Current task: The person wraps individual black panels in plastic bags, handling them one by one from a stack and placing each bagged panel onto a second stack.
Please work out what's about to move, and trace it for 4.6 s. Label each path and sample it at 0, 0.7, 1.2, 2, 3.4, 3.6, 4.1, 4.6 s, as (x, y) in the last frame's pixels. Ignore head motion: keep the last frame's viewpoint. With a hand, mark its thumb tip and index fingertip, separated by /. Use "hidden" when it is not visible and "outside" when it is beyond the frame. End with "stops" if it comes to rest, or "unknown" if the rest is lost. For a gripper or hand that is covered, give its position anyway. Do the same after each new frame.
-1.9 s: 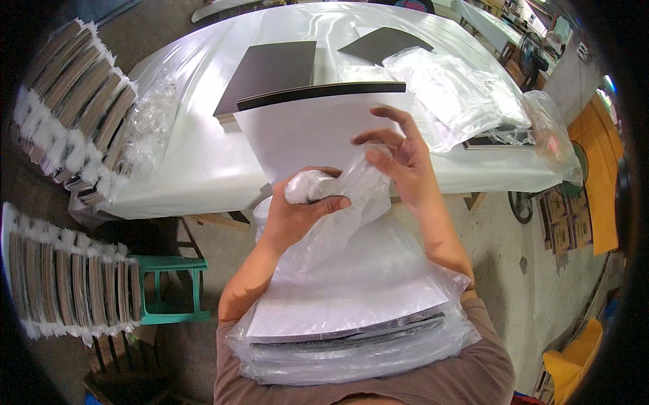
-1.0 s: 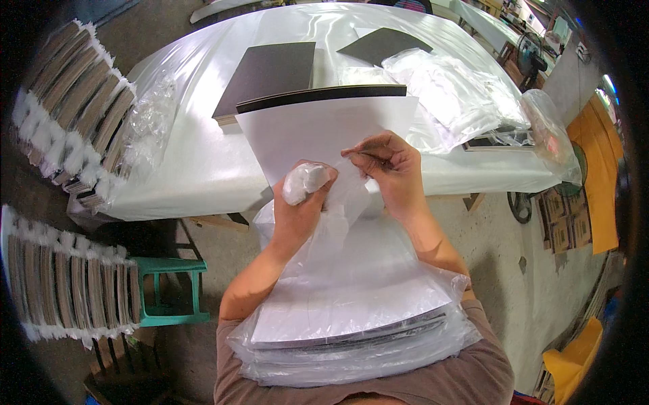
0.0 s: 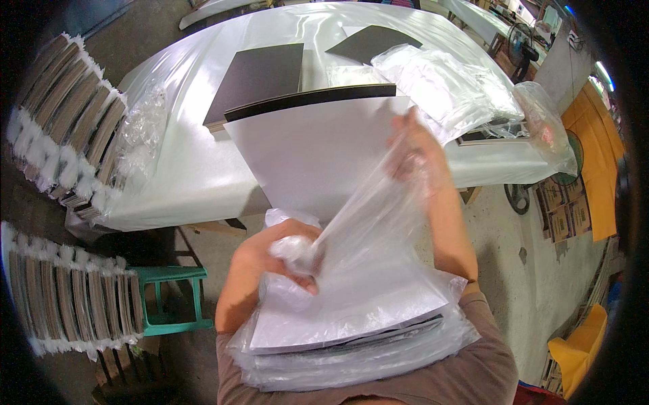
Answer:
bunch of clear plastic bags: (291, 250) (178, 288) (200, 261) (253, 199) (213, 211) (271, 197) (279, 185) (283, 197)
black panel with white back: (319, 152) (319, 152) (319, 152) (319, 162) (344, 293) stops
clear plastic bag: (370, 213) (270, 253) (284, 223) (321, 129) (344, 298) stops
left hand: (309, 290)/(324, 261) (229, 242)/(240, 240) (194, 216)/(210, 215) (218, 160)/(213, 133) (163, 176)/(195, 129) (263, 181)/(273, 147) (305, 187)/(293, 164) (312, 194)/(290, 174)
right hand: (418, 101)/(393, 120) (398, 199)/(380, 175) (381, 247)/(353, 218) (415, 124)/(407, 98) (309, 221)/(297, 170) (281, 181)/(285, 157) (286, 189)/(292, 148) (287, 188)/(291, 157)

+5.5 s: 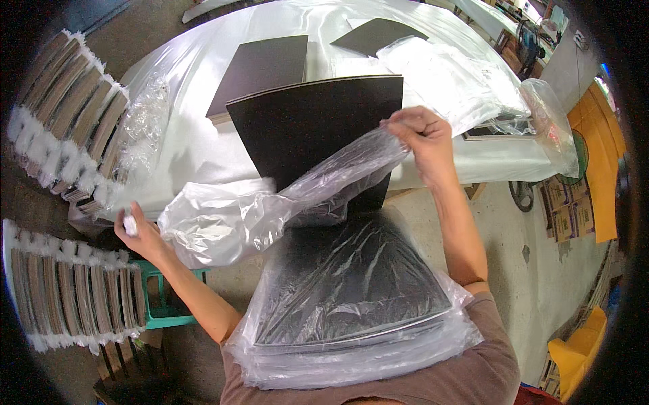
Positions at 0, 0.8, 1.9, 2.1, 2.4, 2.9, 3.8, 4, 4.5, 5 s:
bunch of clear plastic bags: (208, 223) (300, 197) (277, 216) (262, 240) (261, 217) (206, 199) (234, 228) (239, 233) (306, 194) (302, 188)
black panel with white back: (319, 137) (319, 137) (319, 137) (319, 137) (319, 137) (332, 154) (348, 262) (349, 276) stops
clear plastic bag: (340, 177) (360, 190) (414, 177) (320, 197) (370, 164) (332, 137) (348, 267) (349, 283) stops
left hand: (139, 197)/(128, 203) (329, 202)/(335, 173) (266, 204)/(285, 192) (224, 190)/(243, 163) (260, 188)/(253, 150) (242, 166)/(239, 137) (278, 217)/(275, 210) (220, 180)/(231, 178) (307, 169)/(310, 140) (314, 173)/(314, 155)
right hand: (390, 127)/(390, 112) (384, 117)/(367, 132) (450, 128)/(414, 122) (389, 226)/(365, 214) (431, 155)/(419, 151) (413, 129)/(417, 92) (388, 212)/(388, 205) (410, 210)/(408, 203) (306, 156)/(308, 144) (330, 143)/(328, 133)

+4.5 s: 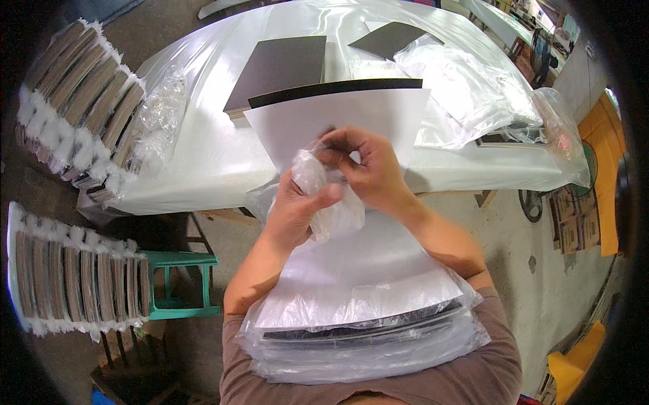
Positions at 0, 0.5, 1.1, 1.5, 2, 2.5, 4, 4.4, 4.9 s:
bunch of clear plastic bags: (319, 192) (315, 186) (313, 179) (302, 190) (232, 213) (320, 178) (217, 243) (232, 240) (283, 193)
black panel with white back: (337, 127) (337, 127) (337, 127) (337, 127) (337, 127) (337, 127) (337, 127) (337, 127) (346, 155)
clear plastic bag: hidden (329, 174) (378, 167) (356, 162) (347, 175) (346, 206) (299, 231) (304, 198) (383, 98)
left hand: (322, 168)/(325, 139) (328, 172)/(327, 154) (299, 154)/(301, 161) (301, 154)/(298, 166) (167, 189)/(163, 193) (364, 160)/(360, 161) (231, 206)/(241, 178) (225, 206)/(226, 169) (248, 145)/(248, 112)
right hand: (320, 155)/(323, 143) (344, 143)/(342, 133) (340, 150)/(339, 124) (349, 144)/(355, 119) (421, 126)/(420, 112) (368, 143)/(372, 154) (407, 218)/(398, 200) (393, 222)/(382, 205) (434, 103)/(435, 91)

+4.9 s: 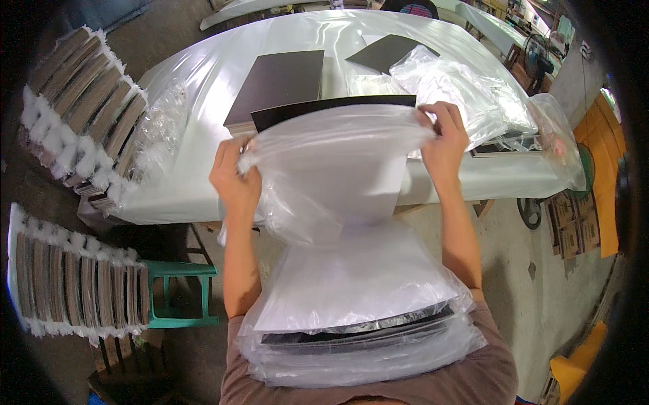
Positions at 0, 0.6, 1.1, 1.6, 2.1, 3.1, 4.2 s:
bunch of clear plastic bags: (279, 208) (277, 254) (255, 253) (256, 216) (308, 193) (225, 218) (305, 228)
black panel with white back: (335, 172) (347, 231) (352, 287) stops
clear plastic bag: (337, 137) (352, 230) (353, 292) stops
clear plastic bag: hidden hidden hidden hidden (337, 167) (329, 201) (387, 210)
left hand: (246, 161)/(246, 129) (291, 225)/(291, 216) (223, 230)/(220, 223) (229, 172)/(246, 117) (327, 178)/(329, 169) (172, 175)/(158, 175) (322, 273)/(341, 212)
right hand: (424, 117)/(424, 106) (414, 207)/(404, 197) (412, 221)/(412, 211) (289, 210)/(290, 165) (344, 140)/(345, 133) (400, 150)/(400, 145) (446, 118)/(430, 127)

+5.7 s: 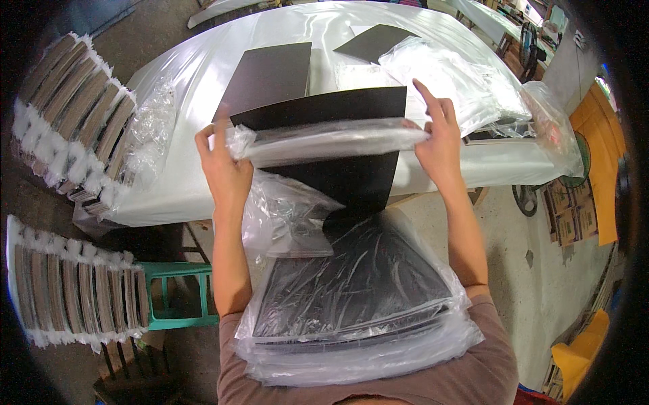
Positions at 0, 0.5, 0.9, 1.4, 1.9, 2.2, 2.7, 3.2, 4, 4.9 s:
bunch of clear plastic bags: (279, 213) (253, 217) (251, 233) (241, 225) (223, 209) (277, 180) (271, 178) (254, 196) (281, 170) (281, 171)
black panel with white back: (327, 157) (336, 169) (331, 179) (341, 233) (354, 277) stops
clear plastic bag: (330, 142) (336, 167) (331, 171) (341, 233) (354, 285) stops
clear plastic bag: hidden hidden hidden hidden hidden hidden (329, 187) (325, 168) (351, 194) (353, 201)
left hand: (240, 162)/(230, 116) (248, 193)/(246, 178) (248, 175)/(254, 175) (280, 220)/(281, 214) (182, 176)/(262, 115) (306, 174)/(288, 122) (293, 151)/(311, 147) (227, 149)/(217, 134) (332, 158)/(324, 146) (331, 158)/(332, 159)
right hand: (413, 125)/(413, 87) (425, 126)/(425, 101) (441, 156)/(430, 135) (381, 216)/(382, 207) (335, 201)/(319, 147) (315, 171)/(312, 153) (343, 134)/(339, 127) (382, 134)/(388, 119) (364, 142)/(366, 136) (366, 142)/(361, 164)

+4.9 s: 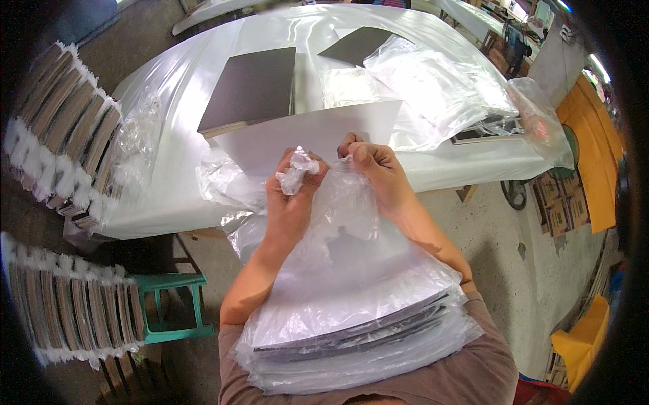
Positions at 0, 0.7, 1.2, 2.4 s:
bunch of clear plastic bags: (269, 180) (211, 217) (217, 241) (228, 211)
black panel with white back: (312, 144) (312, 144) (312, 144) (324, 178)
clear plastic bag: (343, 208) (303, 230) (314, 249) (317, 149)
left hand: (319, 165)/(319, 166) (220, 206)/(244, 208) (271, 248)/(278, 235) (208, 183)/(209, 168)
right hand: (354, 148)/(349, 170) (407, 187)/(382, 172) (372, 240)/(341, 241) (407, 129)/(400, 106)

